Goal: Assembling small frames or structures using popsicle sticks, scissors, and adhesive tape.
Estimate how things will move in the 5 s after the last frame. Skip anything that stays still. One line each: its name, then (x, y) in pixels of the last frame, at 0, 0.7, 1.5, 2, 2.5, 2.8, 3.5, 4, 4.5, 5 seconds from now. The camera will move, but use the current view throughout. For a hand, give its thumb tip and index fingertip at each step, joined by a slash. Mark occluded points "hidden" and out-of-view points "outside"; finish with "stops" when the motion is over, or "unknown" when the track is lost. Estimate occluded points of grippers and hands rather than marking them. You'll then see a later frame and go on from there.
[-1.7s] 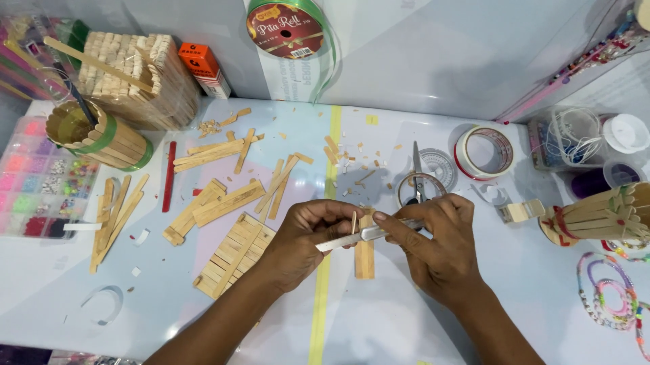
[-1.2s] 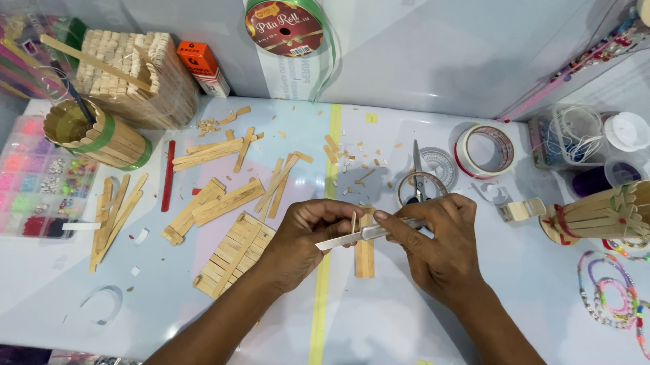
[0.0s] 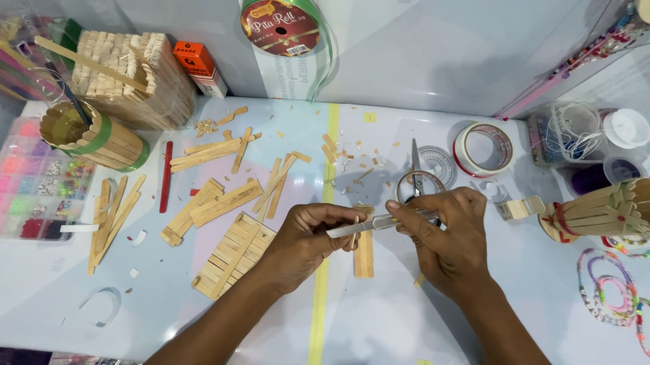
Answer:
yellow and clear utility knife: (389, 221) (426, 198) (493, 178) (490, 177) (484, 195) (490, 201) (490, 201) (490, 201) (492, 187) (423, 187)
short popsicle stick piece: (354, 228) (345, 200) (334, 196) (333, 193) (343, 202) (366, 219) (368, 231) (367, 234) (352, 201) (346, 193)
left hand: (356, 234)/(366, 216) (342, 210)/(336, 184) (336, 204)/(330, 180) (336, 202)/(330, 176) (342, 205)/(343, 204) (359, 220)/(364, 213) (368, 230)/(363, 238) (363, 233)/(359, 243) (343, 210)/(350, 206) (338, 205)/(345, 200)
right hand: (408, 212)/(386, 202) (431, 207)/(408, 202) (485, 172)/(468, 167) (488, 181)/(476, 160) (488, 172)/(496, 159) (372, 231)/(365, 215) (373, 234)/(374, 240) (368, 240)/(382, 243) (487, 194)/(499, 179) (430, 215)/(422, 171)

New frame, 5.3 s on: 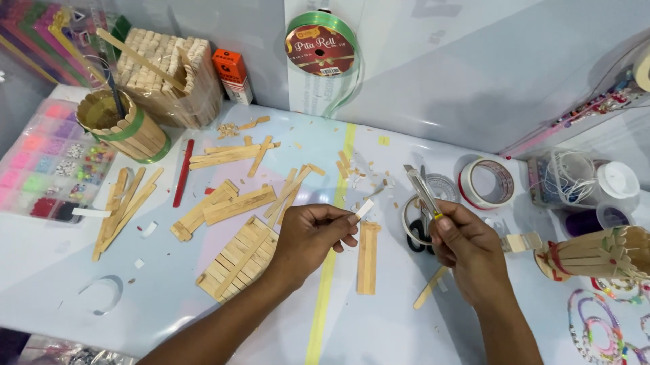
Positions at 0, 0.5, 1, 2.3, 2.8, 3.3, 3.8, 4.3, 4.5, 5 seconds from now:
yellow and clear utility knife: (430, 203) (387, 243) (389, 231) (383, 234) (383, 233) hidden hidden hidden hidden hidden
left hand: (354, 219)/(358, 223) (353, 218)/(359, 222) (358, 219)/(362, 223) (362, 225)/(370, 225) (366, 228)/(371, 225) (369, 229)/(373, 229) stops
right hand: (443, 221)/(432, 205) (388, 254)/(378, 224) (390, 241)/(384, 224) (384, 243)/(376, 223) (384, 243)/(377, 220) (383, 244)/(377, 221) (384, 246)/(376, 223) stops

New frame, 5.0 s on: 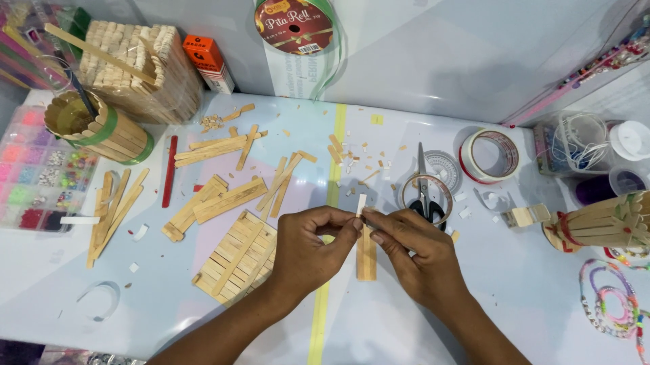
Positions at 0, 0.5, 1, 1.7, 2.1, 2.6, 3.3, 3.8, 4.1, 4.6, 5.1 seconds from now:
yellow and clear utility knife: hidden hidden (475, 174) (497, 206) stops
short popsicle stick piece: (361, 207) (361, 210) (358, 204) (357, 201) (363, 206) (380, 227) (383, 222) (380, 263) (379, 258) (385, 253) (384, 250)
narrow popsicle stick panel: (367, 247) (367, 247) (367, 247) (367, 247) (367, 247) (367, 247) (367, 247) (369, 240) (368, 237) (372, 225) (371, 225)
left hand: (358, 223)/(363, 221) (359, 223)/(362, 224) (349, 217)/(351, 217) (351, 217)/(356, 218) (354, 222)/(358, 222) (372, 240)/(378, 242) (360, 227)/(365, 222) (369, 256)/(372, 254) (371, 270)/(371, 247) (362, 247)/(372, 240) (364, 243)/(369, 240)
right hand: (376, 237)/(369, 210) (378, 237)/(370, 210) (476, 188)/(479, 161) (487, 188)/(508, 177) (437, 199)/(434, 188) (382, 235)/(373, 234) (390, 234)/(390, 225) (390, 272)/(387, 262) (390, 266)/(385, 254) (392, 261)/(388, 250) (396, 258)/(391, 247)

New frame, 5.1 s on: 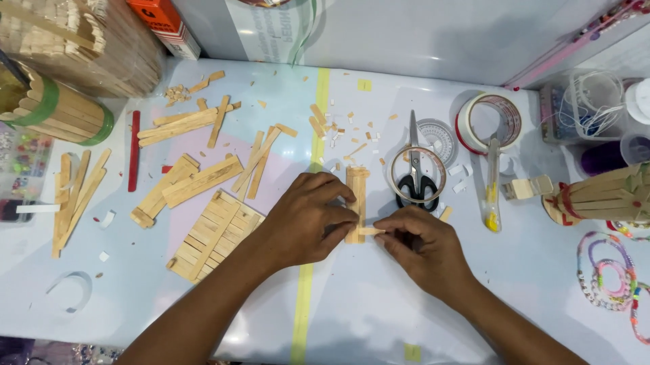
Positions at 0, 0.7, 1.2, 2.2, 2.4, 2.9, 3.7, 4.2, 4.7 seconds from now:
short popsicle stick piece: (370, 231) (358, 264) (365, 260) (364, 244) (360, 240) (357, 239) stops
left hand: (349, 224)/(354, 221) (339, 224)/(352, 232) (346, 230)/(350, 235) (347, 225)/(359, 232) stops
right hand: (383, 239)/(378, 229) (366, 268)/(359, 260) (374, 264)/(370, 256) (372, 252)/(368, 240) (370, 248)/(366, 237) (365, 245)/(362, 237) stops

